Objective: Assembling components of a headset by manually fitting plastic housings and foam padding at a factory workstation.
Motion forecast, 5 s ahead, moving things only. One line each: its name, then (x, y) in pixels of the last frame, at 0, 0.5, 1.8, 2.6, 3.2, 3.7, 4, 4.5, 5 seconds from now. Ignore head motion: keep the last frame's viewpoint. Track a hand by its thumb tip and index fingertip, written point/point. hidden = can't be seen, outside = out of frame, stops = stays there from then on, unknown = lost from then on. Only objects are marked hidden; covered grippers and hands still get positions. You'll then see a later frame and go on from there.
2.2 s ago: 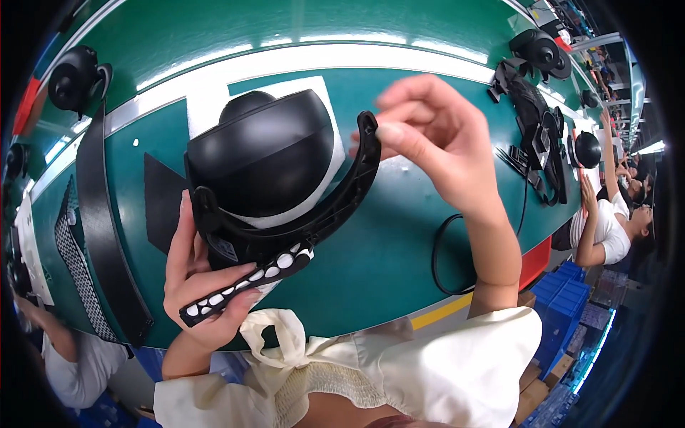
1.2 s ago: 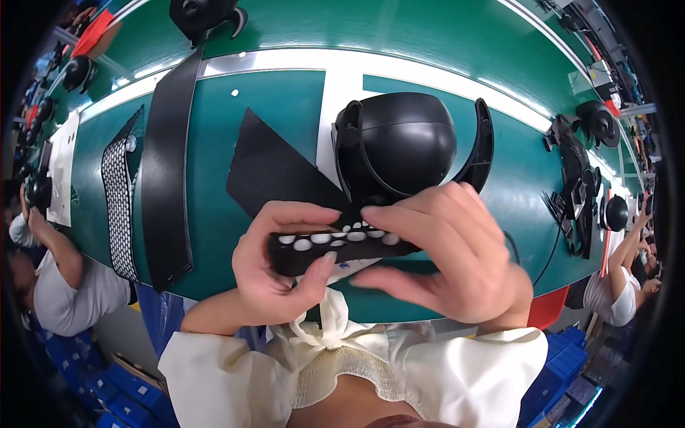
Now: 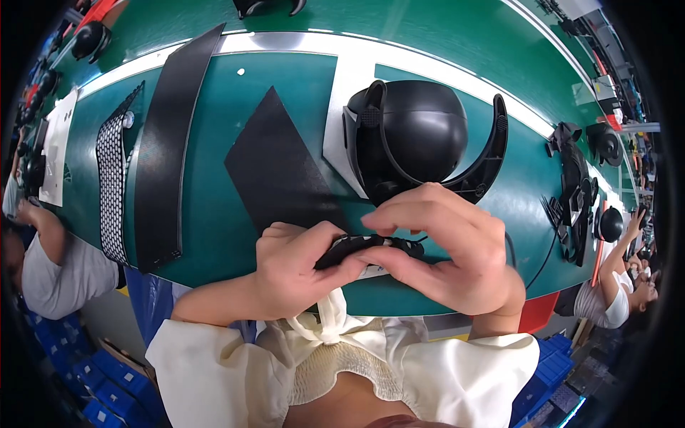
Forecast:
perforated sheet of adhesive pads: (364, 249) (342, 239) (347, 241) (370, 279) (369, 284) (370, 282) (372, 282) (368, 280) (392, 271)
small round black pad: hidden hidden (379, 262) (427, 174) (400, 181) (424, 148) (433, 217) (406, 262) (458, 208)
left hand: (363, 258)/(339, 254) (361, 250)/(350, 233) (350, 248)/(313, 252) (363, 307)/(363, 281) (368, 311)/(363, 286) (365, 309)/(365, 280) (368, 309)/(365, 282) (361, 307)/(358, 280) (388, 294)/(389, 273)
right hand: (375, 255)/(383, 231) (396, 262)/(381, 232) (370, 272)/(383, 253) (406, 213)/(442, 172) (404, 209)/(402, 191) (426, 212)/(421, 166) (397, 227)/(410, 214) (410, 253)/(394, 227) (467, 209)/(476, 200)

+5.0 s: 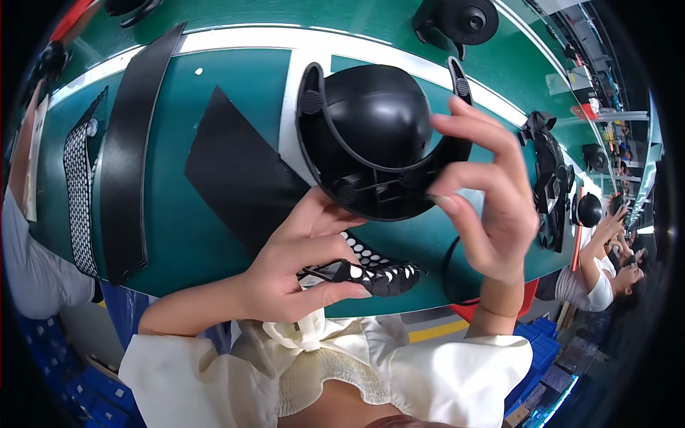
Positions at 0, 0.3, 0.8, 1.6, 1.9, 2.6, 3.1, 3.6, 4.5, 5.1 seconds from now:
black round housing with crescent base: (372, 134) (370, 131) (370, 131) (380, 121) (346, 119) (345, 126) (345, 126) (345, 126) (345, 126) (352, 125)
perforated sheet of adhesive pads: (362, 271) (368, 266) (370, 262) (304, 245) (290, 233) (320, 246) (331, 248) (311, 247) (319, 247) (332, 257)
black round housing with gray ringed face: hidden hidden hidden (589, 263) (588, 249) (585, 225) (502, 172) stops
small round black pad: (430, 197) (403, 182) hidden hidden hidden hidden (359, 179) (359, 179) (359, 179) hidden
left hand: (359, 295)/(359, 273) (358, 290)/(360, 272) (349, 287)/(356, 265) (270, 249)/(274, 202) (255, 234)/(266, 198) (291, 243)/(282, 226) (311, 269)/(313, 226) (303, 269)/(298, 241) (317, 259)/(313, 241) (326, 282)/(331, 263)
right hand: (440, 197)/(450, 187) (433, 180)/(431, 176) (422, 197)/(428, 180) (391, 201)/(394, 179) (543, 197)/(567, 147) (570, 243)/(602, 208) (492, 213)/(516, 137) (367, 297)/(362, 278) (370, 293)/(362, 295) (394, 213)/(418, 168)

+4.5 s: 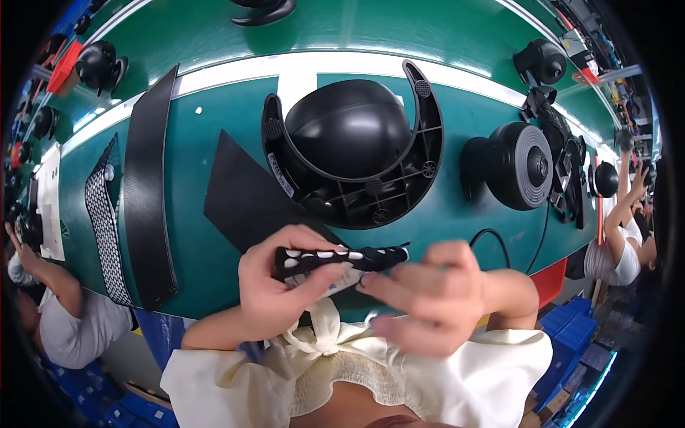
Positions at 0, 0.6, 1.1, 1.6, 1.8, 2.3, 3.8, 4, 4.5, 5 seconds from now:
perforated sheet of adhesive pads: (340, 262) (353, 269) (351, 268) (338, 267) (338, 266) (343, 261) (364, 266) (376, 269) (379, 260) (373, 264)
small round black pad: hidden (411, 190) (404, 199) (368, 229) (400, 245) (452, 257) (467, 165) (437, 162) (431, 160) hidden
left hand: (341, 273)/(334, 257) (350, 294)/(352, 274) (349, 291)/(350, 271) (340, 289)/(338, 269) (337, 288)/(323, 263) (336, 288)/(324, 263) (353, 290)/(350, 264) (369, 294)/(371, 268) (375, 285)/(367, 262) (366, 284)/(357, 261)
right hand: (393, 298)/(383, 300) (405, 220)/(417, 175) (405, 215)/(410, 178) (408, 233)/(390, 218) (412, 233)/(404, 238) (417, 236)/(440, 244) (465, 169)/(467, 155) (447, 164)/(445, 153) (447, 162)/(446, 151) (443, 173)/(446, 147)

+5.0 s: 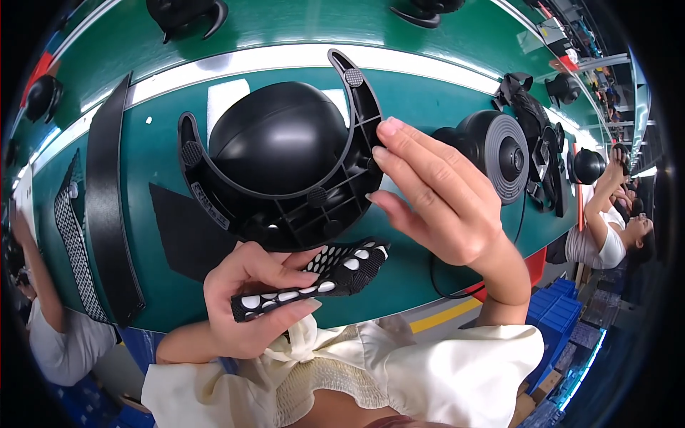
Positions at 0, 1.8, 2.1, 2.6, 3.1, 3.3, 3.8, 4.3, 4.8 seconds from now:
black round housing with crescent base: (280, 157) outside (473, 5) stops
perforated sheet of adhesive pads: (316, 280) (254, 275) (242, 262) (155, 229) (159, 244) (204, 283) (289, 258) (236, 291) (215, 284)
black round housing with crescent base: (426, 10) (426, 10) (426, 10) (510, 26) hidden hidden (284, 169) (295, 145) (295, 145)
left hand: (310, 301)/(298, 279) (249, 269)/(234, 259) (220, 260)/(209, 238) (105, 225)/(108, 198) (123, 264)/(126, 247) (193, 307)/(191, 276) (293, 252)/(287, 236) (233, 302)/(205, 258) (218, 284)/(211, 260)
right hand: (393, 177)/(392, 150) (342, 29)/(355, 19) (385, 15)/(396, 14) (492, 16)/(515, 25) (605, 52)/(582, 12) (589, 28)/outside (333, 71)/(345, 81) (276, 326)/(260, 273) (269, 283)/(258, 253)

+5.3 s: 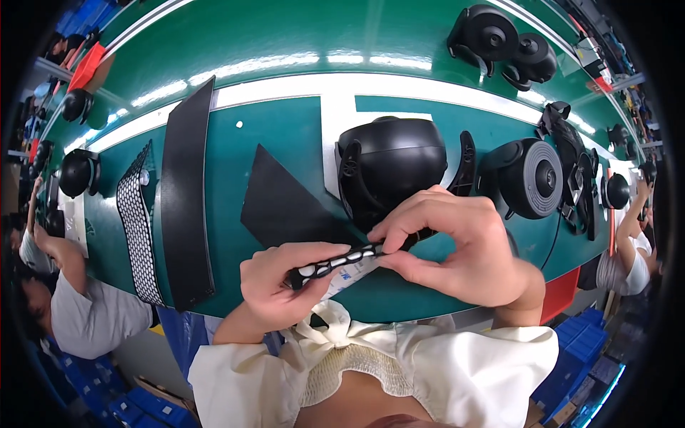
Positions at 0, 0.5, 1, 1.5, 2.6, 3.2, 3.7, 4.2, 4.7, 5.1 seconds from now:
perforated sheet of adhesive pads: (340, 264) (336, 277) (378, 256) (377, 252) (375, 248) (372, 255) (372, 253) (371, 250) (361, 261) (353, 266)
black round housing with crescent base: (396, 169) (396, 169) (374, 168) (368, 165) (393, 166) stops
left hand: (333, 267)/(335, 244) (358, 276)/(352, 259) (384, 268)/(378, 248) (383, 268)/(379, 249) (359, 261)/(365, 245) (348, 262)/(351, 248) (348, 261)/(351, 249) (355, 264)/(349, 242) (357, 290)/(339, 239) (347, 274)/(352, 251)
right hand: (396, 262)/(392, 246) (369, 288)/(349, 282) (380, 170)/(386, 119) (369, 172)/(363, 137) (494, 145)/(491, 138) (466, 151)/(465, 141) (453, 184)/(464, 144) (458, 145)/(462, 139) (405, 279)/(408, 242) (404, 268)/(415, 247)

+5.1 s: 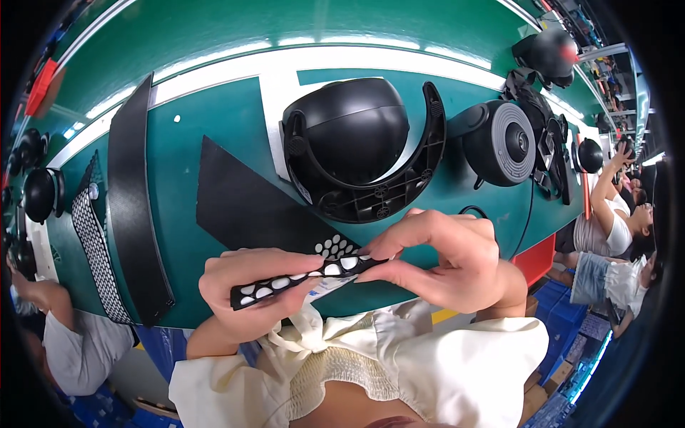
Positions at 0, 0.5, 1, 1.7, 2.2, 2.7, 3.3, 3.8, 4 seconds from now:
perforated sheet of adhesive pads: (312, 276) (310, 267) (331, 272) (324, 280) (323, 280) (324, 278) (308, 245) (306, 253) (298, 259)
black round housing with crescent base: (353, 144) (353, 144) (333, 144) (317, 151) (311, 153) (310, 153) (324, 154) stops
left hand: (308, 282)/(310, 258) (305, 272)/(298, 245) (346, 292)/(352, 261) (341, 309)/(341, 277) (338, 315)/(340, 282) (337, 311)/(338, 279) (314, 260)/(310, 229) (311, 263)/(302, 236) (309, 265)/(294, 248)
right hand: (374, 272)/(385, 248) (378, 265)/(382, 266) (370, 210)/(363, 201) (365, 205)/(351, 193) (348, 207)/(356, 143) (345, 199)/(331, 129) (359, 186)/(356, 150) (359, 258)/(357, 226) (365, 266)/(360, 235)

